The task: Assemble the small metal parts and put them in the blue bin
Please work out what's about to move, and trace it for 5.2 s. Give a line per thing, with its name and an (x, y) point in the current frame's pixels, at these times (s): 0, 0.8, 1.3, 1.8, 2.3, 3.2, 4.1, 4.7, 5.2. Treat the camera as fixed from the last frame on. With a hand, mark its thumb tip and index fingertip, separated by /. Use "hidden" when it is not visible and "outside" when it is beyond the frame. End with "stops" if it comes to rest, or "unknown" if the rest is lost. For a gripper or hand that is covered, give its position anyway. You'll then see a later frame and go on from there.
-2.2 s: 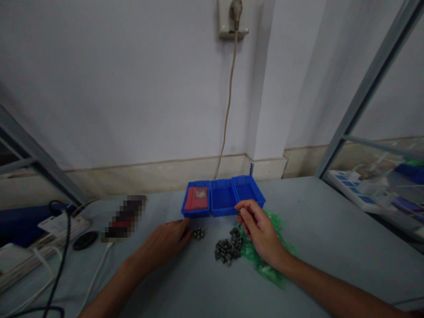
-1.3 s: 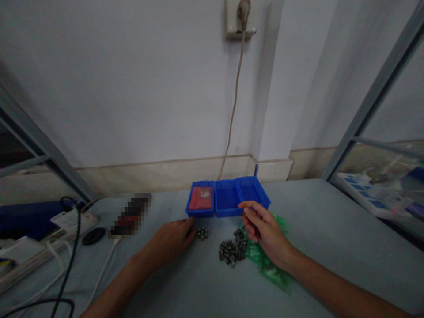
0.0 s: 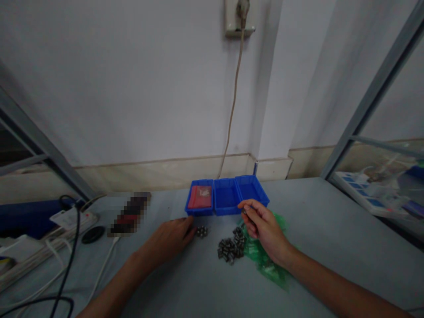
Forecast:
right hand: (244, 206)/(239, 208) (238, 214)/(241, 209) (242, 209)/(238, 208) (245, 206)/(240, 208) (238, 216)/(238, 212) (237, 216)/(237, 212) (237, 215)/(237, 212) (243, 206)/(241, 210) (242, 207)/(241, 207)

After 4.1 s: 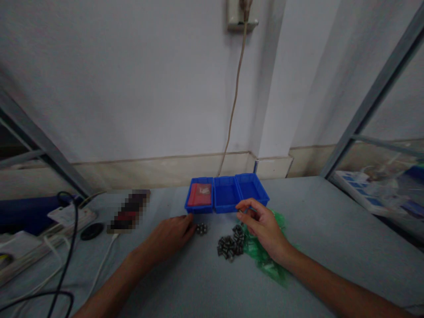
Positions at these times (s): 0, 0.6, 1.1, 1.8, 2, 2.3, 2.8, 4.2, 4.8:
right hand: (237, 213)/(237, 210) (243, 204)/(241, 207) (242, 205)/(241, 205) (242, 206)/(241, 206) (242, 205)/(241, 205) (242, 205)/(241, 205) (242, 205)/(241, 205) (238, 212)/(240, 203) (240, 209)/(239, 204)

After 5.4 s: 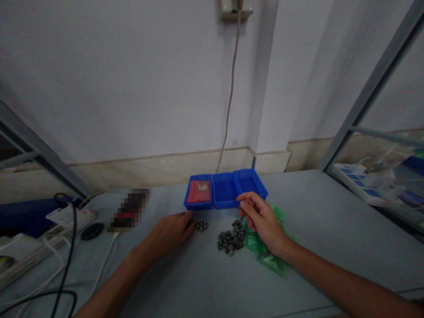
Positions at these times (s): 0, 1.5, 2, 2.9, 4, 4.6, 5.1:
small metal part: (240, 201) (233, 211) (236, 208) (234, 208) (236, 206) stops
right hand: (241, 200)/(238, 201) (232, 214)/(234, 206) (238, 204)/(236, 206) (234, 210)/(235, 206) (237, 207)/(237, 203) (239, 204)/(238, 202) (239, 203)/(237, 202)

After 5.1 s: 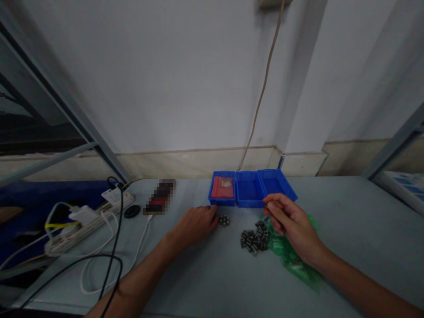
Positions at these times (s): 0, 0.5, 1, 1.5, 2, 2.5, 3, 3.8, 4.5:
small metal part: (266, 204) (266, 205) (268, 203) (264, 205) (269, 200) (274, 198) (256, 196) (256, 196) hidden
left hand: (218, 218)/(214, 216) (218, 218)/(214, 217) (218, 218)/(214, 217) (218, 217)/(214, 216) (218, 216)/(214, 216) (218, 217)/(214, 217) (217, 217)/(216, 215) (231, 228)/(224, 215) (229, 227)/(224, 215)
right hand: (268, 203)/(264, 202) (267, 203)/(263, 202) (269, 202)/(264, 202) (264, 207)/(260, 202) (270, 200)/(269, 201) (274, 195)/(275, 199) (264, 206)/(261, 204) (258, 219)/(260, 223) (268, 200)/(264, 208)

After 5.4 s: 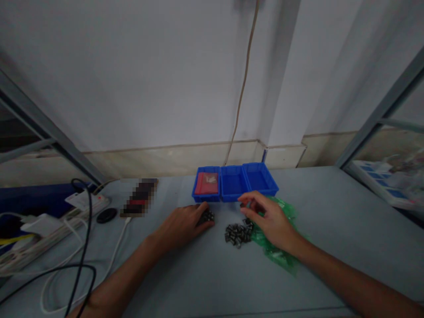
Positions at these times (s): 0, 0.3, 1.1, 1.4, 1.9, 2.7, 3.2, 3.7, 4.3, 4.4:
small metal part: (241, 205) (247, 199) (248, 195) (239, 193) (225, 188) stops
small metal part: hidden hidden hidden hidden hidden (249, 197) (247, 200) (239, 209) (249, 196) (247, 197)
right hand: (242, 208)/(239, 203) (248, 197)/(242, 200) (251, 198)/(245, 195) (248, 203)/(240, 190) (241, 218)/(243, 220) (249, 194)/(248, 200) (246, 202)/(244, 199) (239, 212)/(237, 209) (250, 194)/(245, 196) (248, 196)/(243, 195)

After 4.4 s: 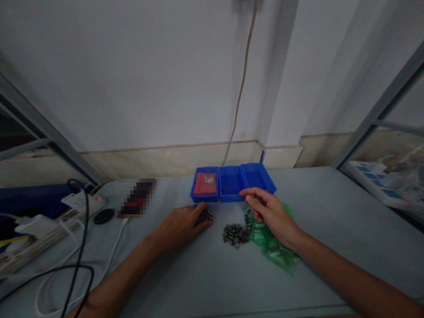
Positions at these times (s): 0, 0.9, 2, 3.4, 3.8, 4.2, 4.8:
small metal part: (245, 197) (252, 203) (250, 197) (244, 199) (238, 206) (239, 207) hidden
right hand: (246, 196)/(241, 195) (248, 193)/(251, 213) (250, 193)/(246, 200) (246, 198)/(241, 198) (239, 210)/(236, 207) (240, 212)/(238, 208) (246, 203)/(240, 192)

